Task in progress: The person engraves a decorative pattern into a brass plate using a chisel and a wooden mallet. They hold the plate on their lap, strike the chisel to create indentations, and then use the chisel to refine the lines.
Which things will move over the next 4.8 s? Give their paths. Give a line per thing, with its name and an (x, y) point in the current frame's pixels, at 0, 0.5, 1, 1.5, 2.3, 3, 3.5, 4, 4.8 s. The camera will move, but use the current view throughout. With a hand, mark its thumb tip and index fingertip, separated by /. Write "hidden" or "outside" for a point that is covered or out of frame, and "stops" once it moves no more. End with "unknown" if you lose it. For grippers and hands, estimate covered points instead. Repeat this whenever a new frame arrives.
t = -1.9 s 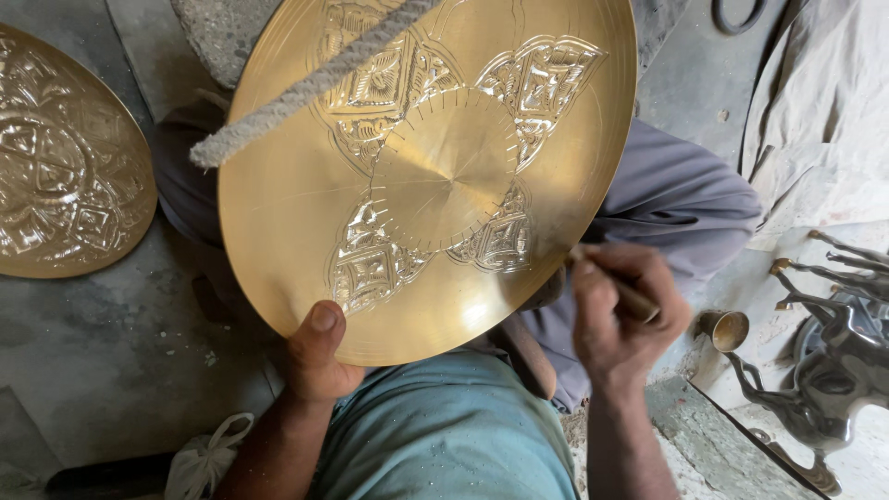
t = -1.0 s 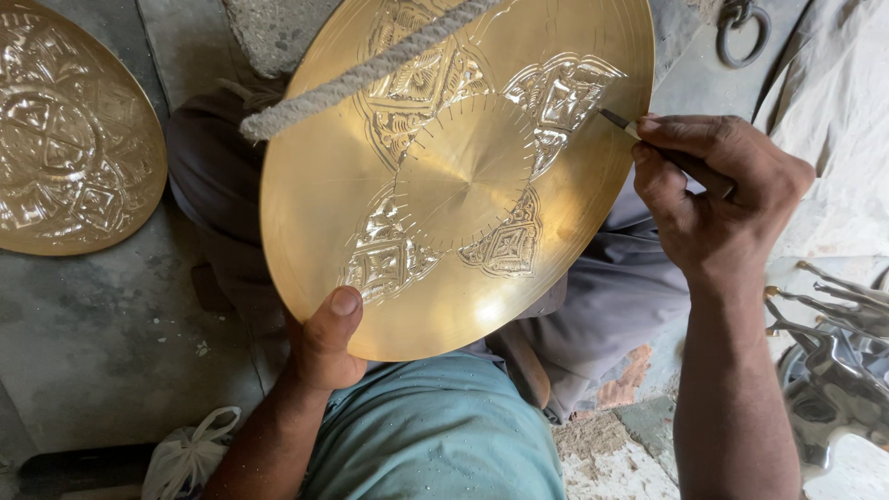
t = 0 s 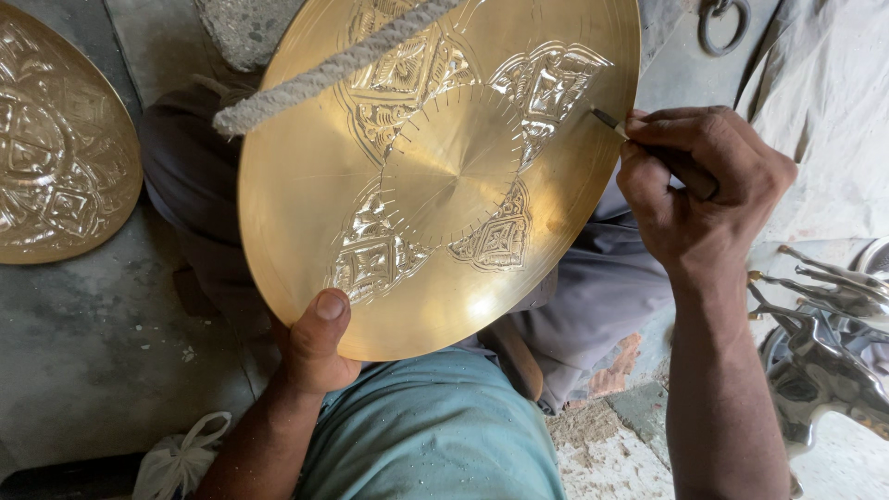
large partly engraved brass plate: (450, 161) (450, 161) (450, 162) (451, 163) (450, 165) (449, 169) (445, 171) (444, 169) (431, 173)
engraving chisel with dark handle: (653, 151) (647, 169) (639, 185) (633, 206) (614, 235) (596, 256) (583, 271) (567, 286) (548, 377)
left hand: (333, 294)/(343, 237) (334, 300)/(344, 241) (337, 299)/(344, 249) (333, 303)/(358, 256) (323, 307)/(371, 268) (321, 320)/(379, 292) (317, 319)/(361, 312) (318, 311)/(366, 277) (218, 105)/(176, 56)
right hand: (649, 144)/(641, 135) (646, 162)/(638, 146) (643, 182)/(635, 172) (634, 202)/(625, 198) (617, 227)/(608, 229) (602, 246)/(591, 247) (585, 261)/(576, 261) (572, 277)/(564, 273) (524, 368)/(528, 355)

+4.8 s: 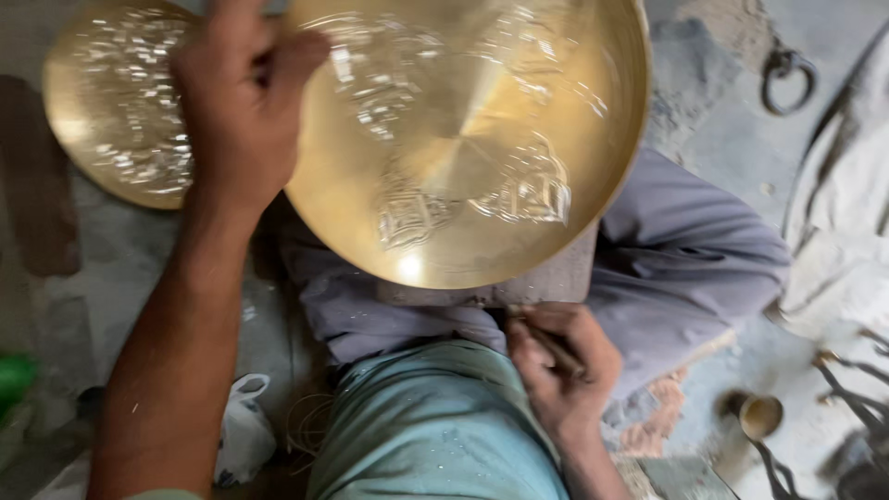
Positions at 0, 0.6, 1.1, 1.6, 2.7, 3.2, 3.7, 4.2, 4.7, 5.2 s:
large partly engraved brass plate: (461, 122) (481, 108) (480, 108) (485, 115) (481, 117) (479, 119) (477, 123) (477, 125) (472, 131) (469, 128)
engraving chisel with dark handle: (549, 344) (575, 306) (521, 215) (517, 215) (514, 231) (508, 242) (505, 253) (555, 234) (525, 271) (522, 267)
left hand: (313, 40)/outside (307, 181)/(276, 142) (354, 200)/(363, 175) (354, 200)/(365, 176) (352, 201)/(363, 179) (352, 200)/(360, 180) (349, 199)/(360, 179) (348, 201)/(349, 178) (348, 207)/(345, 183) (346, 204)/(339, 178)
right hand: (526, 333)/(532, 320) (554, 294)/(563, 286) (504, 218)/(509, 203) (503, 216)/(502, 204) (498, 232)/(501, 223) (488, 247)/(491, 233) (487, 262)/(488, 246) (539, 223)/(538, 215) (515, 257)/(521, 252) (511, 250)/(521, 257)

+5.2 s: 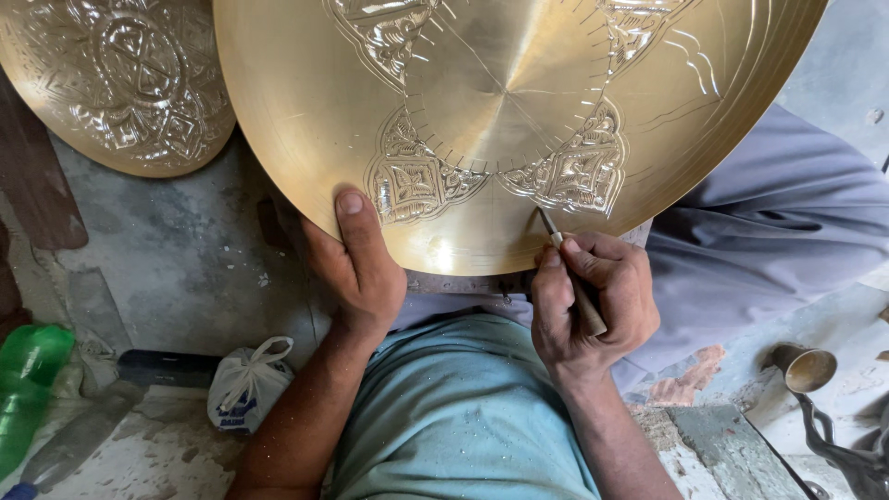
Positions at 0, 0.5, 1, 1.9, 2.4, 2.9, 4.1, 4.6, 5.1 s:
engraving chisel with dark handle: (572, 272) (568, 264) (564, 268) (552, 275) (546, 280) (541, 282) (494, 241) stops
right hand: (559, 249)/(572, 259) (556, 242)/(569, 250) (553, 250)/(566, 255) (540, 260)/(551, 260) (528, 265)/(538, 261) (521, 273)/(533, 266) (468, 247)/(475, 228) (457, 240)/(468, 216) (462, 233)/(472, 223)

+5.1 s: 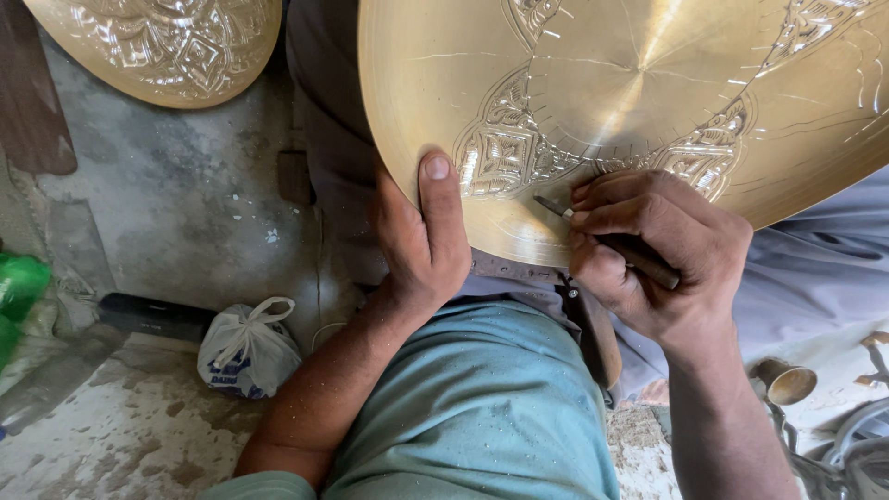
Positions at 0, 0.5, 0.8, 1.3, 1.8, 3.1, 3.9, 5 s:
engraving chisel with dark handle: (607, 240) (611, 247) (617, 250) (625, 257) (634, 268) (650, 276) (644, 281) (623, 289)
left hand: (438, 166)/(437, 139) (440, 164)/(436, 138) (440, 163)/(436, 137) (438, 164)/(437, 138) (437, 164)/(438, 140) (440, 165)/(419, 118) stops
right hand: (579, 231)/(588, 221) (580, 245)/(590, 234) (582, 251)/(592, 236) (593, 256)/(601, 245) (601, 267)/(612, 254) (639, 252)/(658, 257) (631, 259)/(647, 261) (613, 264)/(624, 269)

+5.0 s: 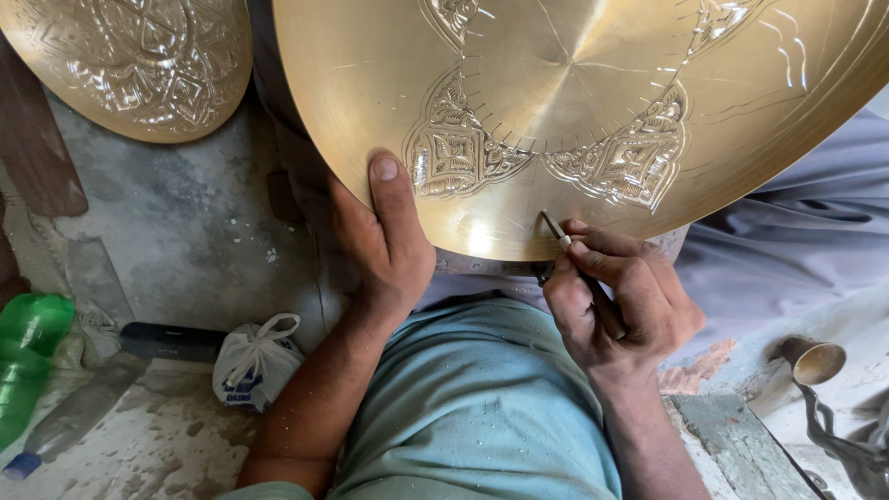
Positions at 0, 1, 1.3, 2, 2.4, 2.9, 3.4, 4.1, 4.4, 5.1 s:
large partly engraved brass plate: (572, 68) (575, 63) (567, 62) (566, 63) (566, 63) (571, 61) (571, 60) (595, 37) (595, 29) (625, 0)
engraving chisel with dark handle: (582, 274) (599, 251) (558, 217) (556, 220) (565, 226) (574, 229) (588, 237) (868, 281) (877, 265) (854, 220)
left hand: (388, 168)/(375, 134) (390, 167)/(386, 133) (386, 164)/(380, 129) (385, 163)/(382, 131) (386, 165)/(384, 132) (390, 164)/(387, 135) (387, 161)/(381, 126) (403, 176)/(408, 156) (413, 171)/(419, 153) (448, 181)/(437, 163)
right hand: (571, 250)/(581, 254) (565, 249)/(584, 229) (526, 220)/(537, 199) (520, 215)/(531, 203) (527, 221)/(538, 210) (540, 221)/(547, 219) (552, 231)/(563, 230) (857, 263)/(857, 271) (861, 250)/(862, 253) (842, 203)/(843, 204)

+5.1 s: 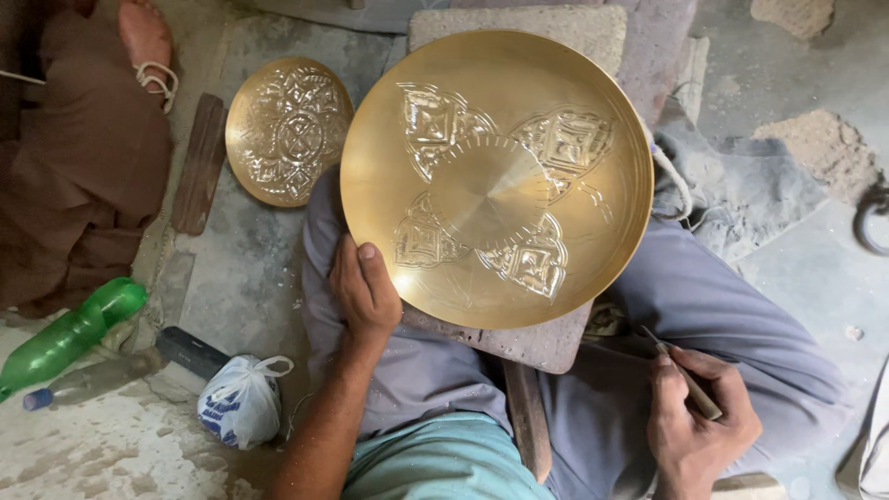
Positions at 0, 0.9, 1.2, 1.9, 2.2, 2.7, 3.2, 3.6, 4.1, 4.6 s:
large partly engraved brass plate: (493, 182) (479, 187) (469, 184) (443, 183) (466, 178) (473, 192) stops
engraving chisel with dark handle: (682, 374) (686, 404) (568, 354) (600, 311) (641, 257) (689, 237) (651, 277) (629, 221) (590, 196) (587, 198)
left hand: (368, 245)/(376, 241) (300, 171)/(313, 143) (345, 83)/(364, 60) (294, 100)/(323, 80) (326, 114)/(372, 110) (338, 205)/(385, 186) (331, 241)/(387, 215) (330, 242)/(385, 221) (334, 243)/(392, 222) (335, 242)/(395, 224)
right hand: (671, 356)/(676, 359) (672, 375)/(677, 371) (543, 330)/(569, 318) (577, 289)/(606, 278) (611, 245)/(634, 230) (674, 206)/(677, 189) (646, 270)/(652, 262) (614, 214)/(623, 204) (583, 187)/(581, 169) (571, 182)/(577, 175)

